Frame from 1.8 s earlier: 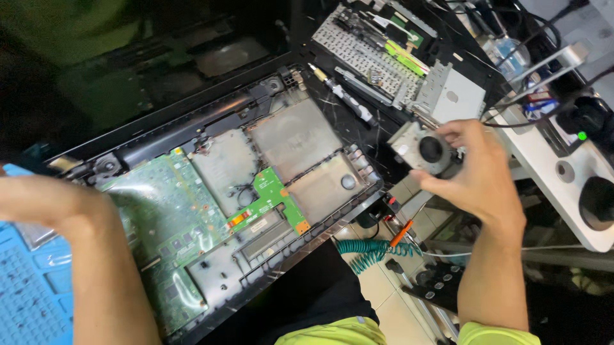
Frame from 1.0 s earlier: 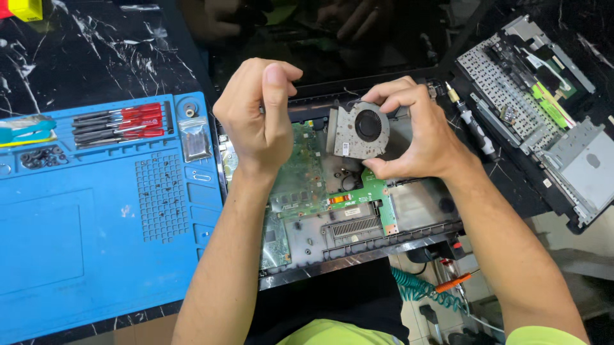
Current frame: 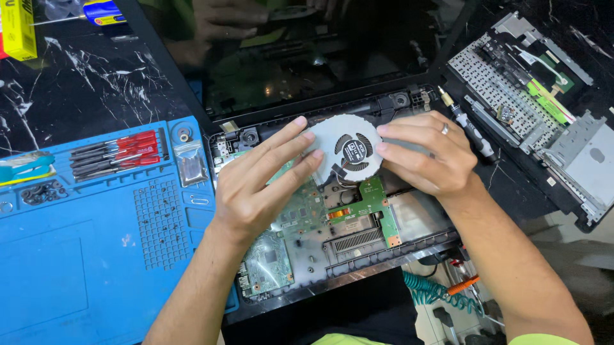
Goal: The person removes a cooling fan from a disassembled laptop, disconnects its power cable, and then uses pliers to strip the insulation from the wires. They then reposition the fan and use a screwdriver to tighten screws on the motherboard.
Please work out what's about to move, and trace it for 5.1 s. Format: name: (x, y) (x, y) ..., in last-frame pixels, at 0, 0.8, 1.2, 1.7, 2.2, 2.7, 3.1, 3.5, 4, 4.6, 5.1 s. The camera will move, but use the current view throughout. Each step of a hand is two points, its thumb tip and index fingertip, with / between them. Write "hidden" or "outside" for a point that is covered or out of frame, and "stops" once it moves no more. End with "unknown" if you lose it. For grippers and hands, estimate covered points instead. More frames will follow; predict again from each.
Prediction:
silver laptop cooling fan with cable: (346, 148) (345, 150) (349, 143) (349, 143) (349, 148) (392, 115) (392, 130) (365, 157) (356, 154) (346, 157) (345, 149)
left hand: (313, 159)/(318, 155) (306, 157)/(306, 157) (326, 164)/(318, 143) (328, 167)/(322, 146) (332, 171)/(326, 150) (273, 123)/(275, 116) (322, 157)/(321, 140) (312, 133)/(314, 125) (309, 127)/(311, 118) (305, 125)/(304, 118) (306, 126)/(304, 121)
right hand: (379, 149)/(379, 146) (388, 148)/(382, 153) (377, 132)/(387, 112) (374, 143)/(383, 110) (349, 177)/(363, 119) (395, 155)/(420, 84) (402, 156)/(408, 102) (378, 183)/(381, 145) (367, 182)/(377, 152) (356, 186)/(367, 158) (356, 177)/(367, 151)

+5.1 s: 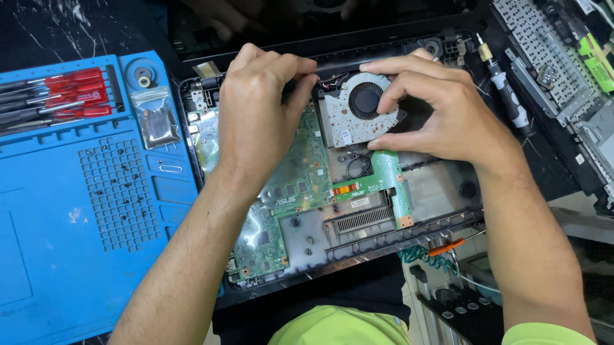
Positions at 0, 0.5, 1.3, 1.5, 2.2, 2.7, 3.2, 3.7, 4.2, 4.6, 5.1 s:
silver laptop cooling fan with cable: (360, 110) (356, 111) (355, 119) stops
left hand: (312, 75)/(311, 68) (316, 79)/(311, 74) (318, 83)/(315, 72) (320, 88)/(315, 78) (321, 88)/(315, 80) (321, 90)/(317, 76) (318, 88)/(316, 80) (303, 93)/(320, 66) (293, 92)/(306, 77) (289, 100)/(308, 82) (310, 102)/(316, 83)
right hand: (370, 146)/(389, 114) (364, 143)/(382, 121) (366, 146)/(381, 126) (365, 148)/(379, 128) (370, 145)/(382, 127) (378, 134)/(385, 125) (367, 146)/(380, 129) (366, 145)/(375, 128) (366, 144)/(374, 128) (366, 147)/(373, 127) (362, 151)/(371, 128)

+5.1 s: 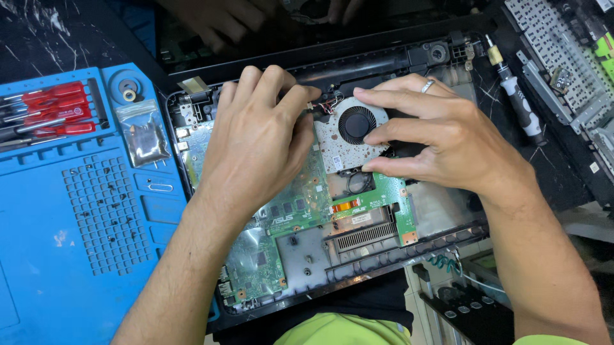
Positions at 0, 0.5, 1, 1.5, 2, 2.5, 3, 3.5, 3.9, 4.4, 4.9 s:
left hand: (305, 114)/(312, 94) (345, 157)/(314, 93) (344, 176)/(313, 107) (339, 178)/(316, 99) (333, 193)/(307, 101) (326, 192)/(303, 105) (320, 189)/(309, 125) (346, 179)/(319, 155) (356, 185)/(340, 138) (342, 156)/(327, 162) (333, 151)/(318, 163)
right hand: (362, 165)/(372, 141) (406, 98)/(403, 93) (392, 137)/(401, 141) (390, 136)/(378, 122) (390, 139)/(371, 107) (388, 139)/(381, 111) (390, 137)/(399, 138) (386, 134)/(375, 110) (387, 137)/(373, 110) (415, 62)/(413, 53) (368, 69)/(355, 73)

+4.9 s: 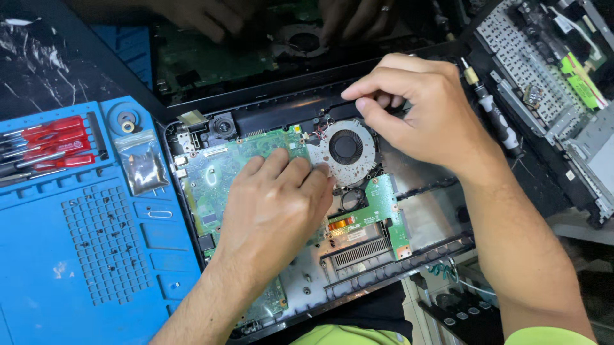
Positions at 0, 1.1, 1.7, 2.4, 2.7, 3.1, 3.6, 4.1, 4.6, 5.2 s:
left hand: (328, 171)/(315, 183) (288, 142)/(286, 130) (277, 139)/(281, 125) (295, 140)/(291, 114) (303, 135)/(303, 118) (301, 135)/(302, 133) (295, 130)/(294, 130) (286, 113)/(284, 119) (288, 105)/(283, 113) (313, 120)/(315, 120)
right hand: (358, 95)/(346, 99) (338, 113)/(343, 115) (334, 111)/(339, 116) (328, 122)/(323, 111) (325, 128)/(323, 122) (325, 127)/(322, 121) (335, 115)/(335, 117) (336, 114)/(332, 113) (334, 117)/(324, 118) (332, 127)/(331, 133)

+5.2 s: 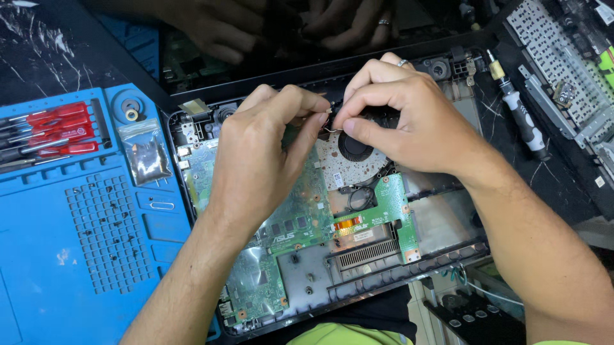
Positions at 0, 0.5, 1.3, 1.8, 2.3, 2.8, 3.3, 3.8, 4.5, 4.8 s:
left hand: (321, 114)/(323, 114) (316, 119)/(303, 101) (314, 127)/(310, 113) (303, 128)/(304, 111) (297, 140)/(289, 137) (297, 148)/(288, 135) (298, 148)/(288, 134) (298, 148)/(289, 135) (304, 152)/(293, 132) (307, 151)/(295, 130)
right hand: (342, 122)/(340, 128) (344, 105)/(343, 109) (326, 114)/(321, 121) (321, 118)/(322, 122) (317, 113)/(321, 101) (323, 109)/(321, 105) (325, 117)/(325, 114) (328, 120)/(328, 123) (333, 120)/(330, 127) (333, 121)/(330, 128)

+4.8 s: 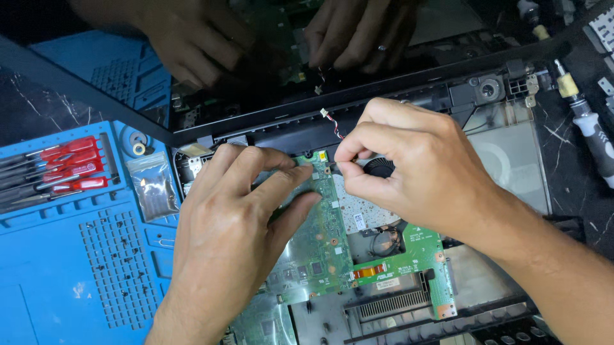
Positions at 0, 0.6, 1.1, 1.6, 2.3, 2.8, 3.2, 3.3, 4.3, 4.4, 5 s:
right hand: (352, 156)/(347, 166) (344, 155)/(345, 164) (340, 157)/(343, 162) (336, 161)/(341, 161) (345, 162)/(341, 169) stops

